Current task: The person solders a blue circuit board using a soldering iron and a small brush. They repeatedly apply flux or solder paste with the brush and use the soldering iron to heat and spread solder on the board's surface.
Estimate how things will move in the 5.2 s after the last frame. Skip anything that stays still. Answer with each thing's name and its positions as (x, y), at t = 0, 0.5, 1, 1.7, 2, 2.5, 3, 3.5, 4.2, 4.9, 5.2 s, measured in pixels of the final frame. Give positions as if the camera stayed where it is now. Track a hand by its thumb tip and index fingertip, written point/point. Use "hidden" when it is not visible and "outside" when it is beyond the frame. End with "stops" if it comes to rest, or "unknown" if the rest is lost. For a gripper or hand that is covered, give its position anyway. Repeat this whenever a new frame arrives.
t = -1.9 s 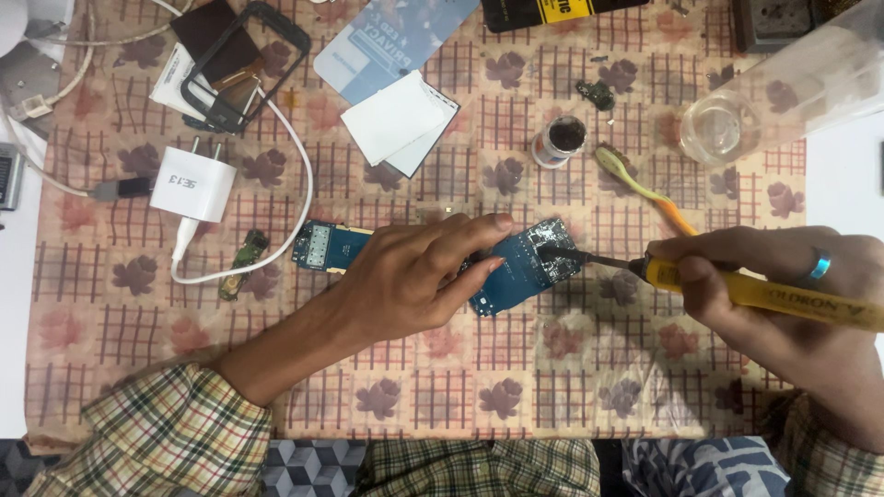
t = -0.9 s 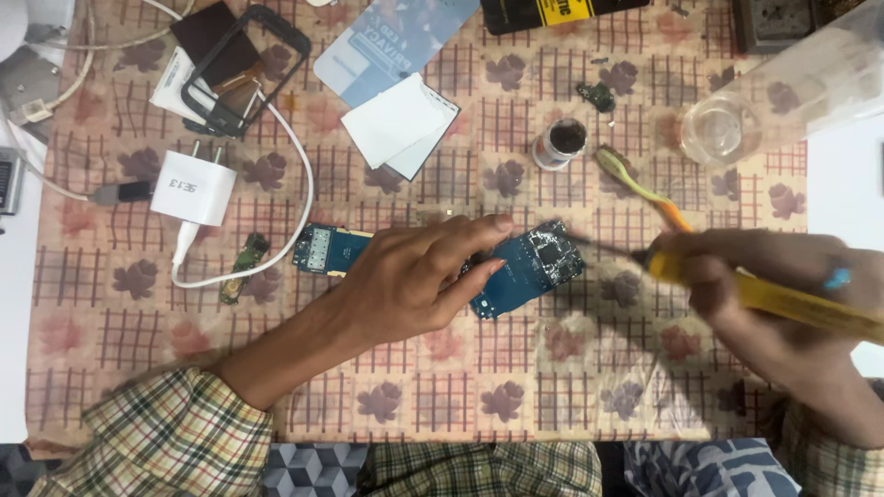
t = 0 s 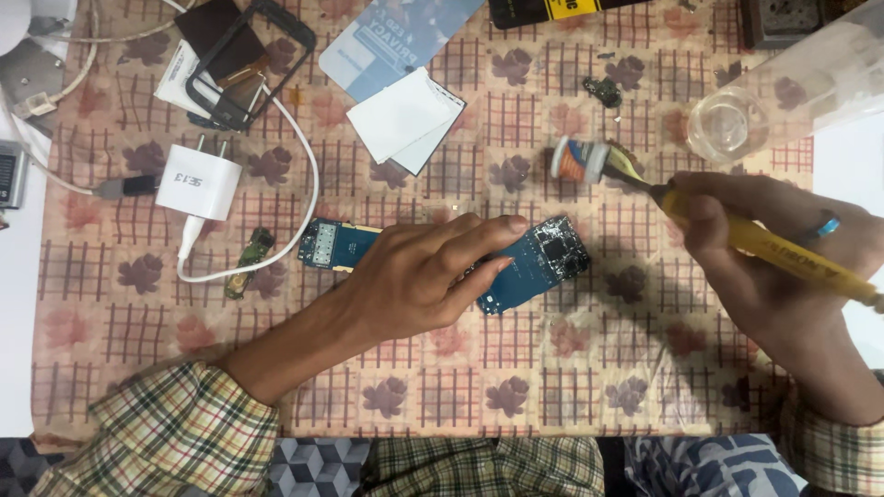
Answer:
yellow soldering iron: (739, 232) (697, 258) (685, 270) (760, 231) (793, 233) (754, 226) (751, 237) (752, 266) (772, 290) (755, 276) (770, 277)
small white flux jar: (580, 160) (558, 143) (560, 148) (549, 148) stops
right hand: (690, 190)/(689, 176) (652, 220)/(657, 204) (635, 227)/(640, 204) (737, 212)/(711, 201) (759, 229)/(781, 206) (767, 197)/(709, 218) (748, 220)/(708, 230) (735, 261)/(690, 233) (727, 288)/(700, 265) (741, 275)/(702, 252) (755, 256)/(709, 262)

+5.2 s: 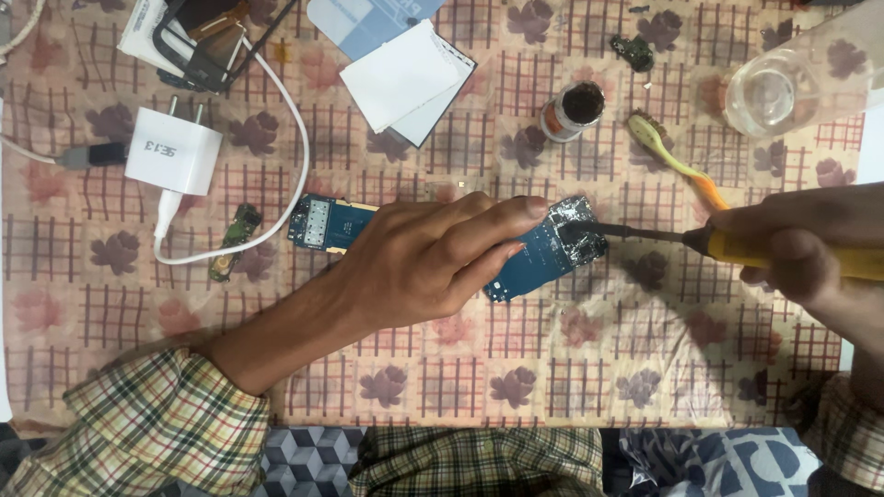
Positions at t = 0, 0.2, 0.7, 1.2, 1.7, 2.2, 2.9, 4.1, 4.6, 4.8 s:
yellow soldering iron: (793, 254) (803, 241) (794, 239) (785, 236) (780, 233) (798, 224) (804, 218) (803, 237) (782, 237) (801, 242)
right hand: (780, 231)/(727, 235) (792, 231)/(740, 241) (756, 238)/(728, 220) (781, 237)/(739, 209) (778, 250)/(732, 212) (784, 235)/(731, 219) (789, 229)/(735, 225) (822, 197)/(755, 218) (805, 240)/(736, 221) (824, 210)/(748, 215)

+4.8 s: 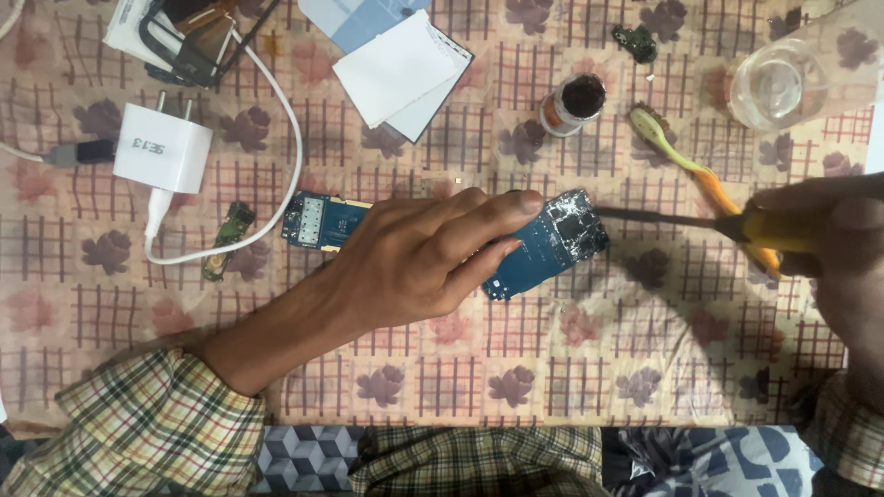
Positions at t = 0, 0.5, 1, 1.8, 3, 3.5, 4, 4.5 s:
yellow soldering iron: (812, 235) (796, 236) (796, 233) (807, 248) (795, 255) (801, 257) (792, 254) (789, 268)
blue circuit board with black chip: (544, 246) (542, 246) (541, 245) (537, 257) (525, 245) stops
left hand: (509, 247)/(515, 203) (508, 249)/(513, 203) (506, 249)/(514, 203) (509, 246)/(521, 208) (508, 250)/(556, 290) (514, 248)/(570, 286) stops
right hand: (838, 202)/(757, 206) (811, 235)/(743, 213) (807, 228)/(747, 219) (833, 235)/(749, 220) (797, 230)/(734, 231) (839, 238)/(752, 230) (805, 207)/(737, 212) (819, 235)/(754, 245)

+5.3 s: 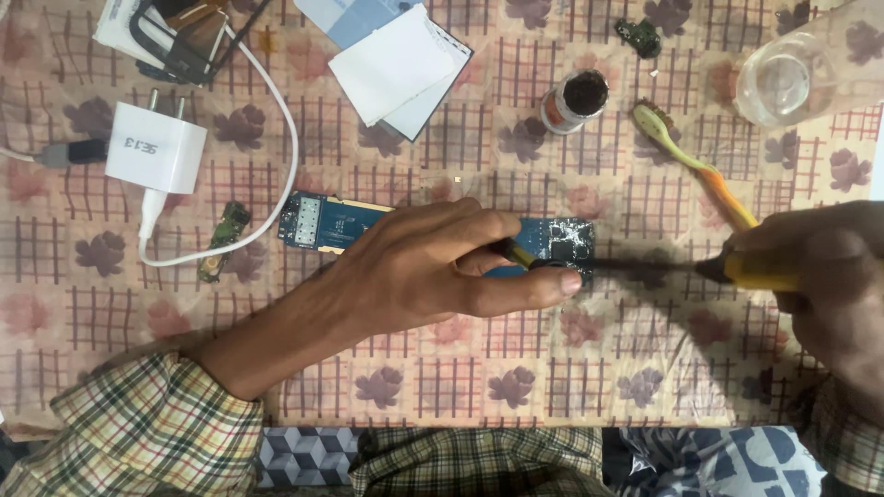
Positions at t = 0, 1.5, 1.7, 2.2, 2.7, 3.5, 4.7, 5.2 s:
yellow soldering iron: (801, 272) (804, 276) (802, 272) (796, 269) (816, 259) (831, 232) (808, 256) (801, 271)
left hand: (518, 253)/(580, 286) (519, 255)/(566, 291) (516, 248)/(564, 290) (513, 249)/(562, 290) (512, 252)/(553, 288) (508, 252)/(554, 290) (520, 254)/(559, 298) (515, 254)/(555, 309)
right hand: (828, 261)/(771, 259) (842, 242)/(751, 245) (844, 254)/(764, 236) (833, 236)/(746, 222) (837, 242)/(771, 210) (804, 220)/(795, 205) (867, 236)/(772, 231) (817, 236)/(748, 250)

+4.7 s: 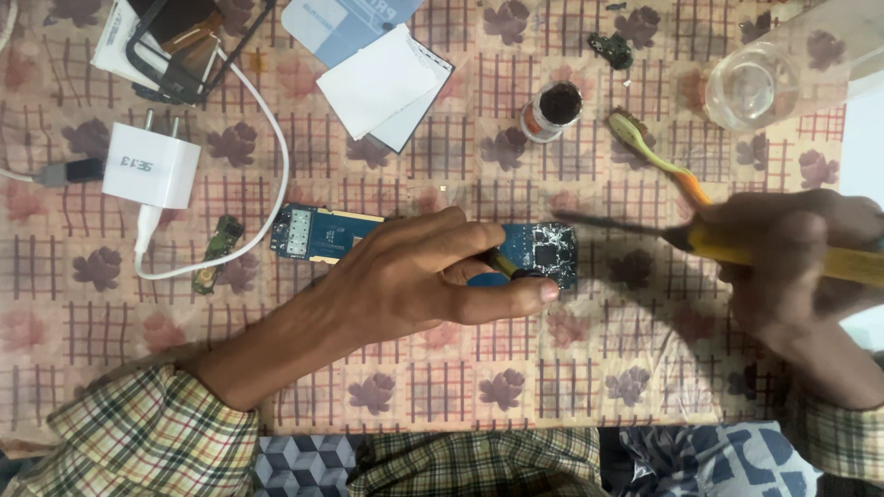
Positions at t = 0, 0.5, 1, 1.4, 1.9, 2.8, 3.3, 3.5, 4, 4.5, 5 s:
yellow soldering iron: (771, 253) (768, 268) (759, 259) (753, 262) (753, 259) (752, 256) (739, 269) (747, 276) (749, 273) (761, 262) (769, 279)
left hand: (505, 260)/(538, 297) (500, 260)/(535, 308) (504, 263)/(536, 309) (506, 263)/(542, 307) (505, 266)/(539, 310) (495, 260)/(539, 315) (494, 257)/(543, 317) (497, 262)/(536, 320) (495, 255)/(545, 322) (500, 254)/(546, 338) (493, 256)/(546, 336)
right hand: (818, 231)/(738, 231) (778, 234)/(721, 250) (777, 231)/(719, 238) (767, 231)/(710, 234) (772, 240)/(702, 233) (735, 242)/(715, 211) (758, 244)/(698, 239) (781, 251)/(709, 248) (780, 249)/(707, 243) (798, 225)/(719, 224) (761, 246)/(721, 263)

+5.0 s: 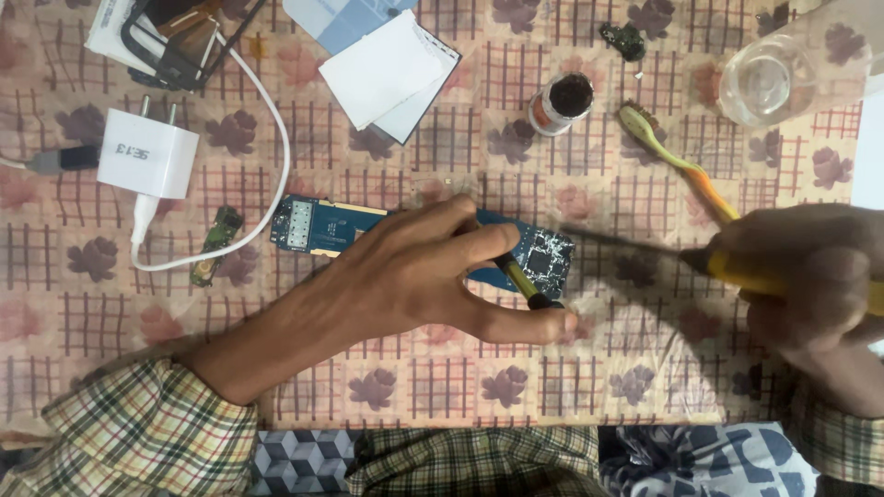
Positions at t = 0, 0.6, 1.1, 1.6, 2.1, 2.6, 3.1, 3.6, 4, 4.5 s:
yellow soldering iron: (782, 279) (774, 288) (769, 290) (777, 266) (768, 288) (775, 271) (767, 286) (769, 272) (775, 284) (764, 304)
small yellow and black screwdriver: (517, 275) (516, 276) (505, 268) (494, 256) (503, 264) (497, 262) (501, 273) (505, 277) stops
left hand: (499, 252)/(557, 338) (498, 248)/(563, 343) (508, 247)/(551, 315) (501, 251)/(538, 289) (504, 246)/(545, 308) (503, 255)/(545, 296) (508, 264)/(546, 309) (506, 264)/(549, 314) (512, 265)/(555, 319) (516, 270)/(550, 320)
right hand: (775, 245)/(732, 261) (800, 266)/(740, 255) (789, 274)/(735, 264) (800, 249)/(734, 244) (759, 278)/(729, 280) (786, 227)/(723, 223) (725, 282)/(722, 258) (769, 241)/(732, 238) (760, 276)/(750, 247) (754, 285)/(728, 271)

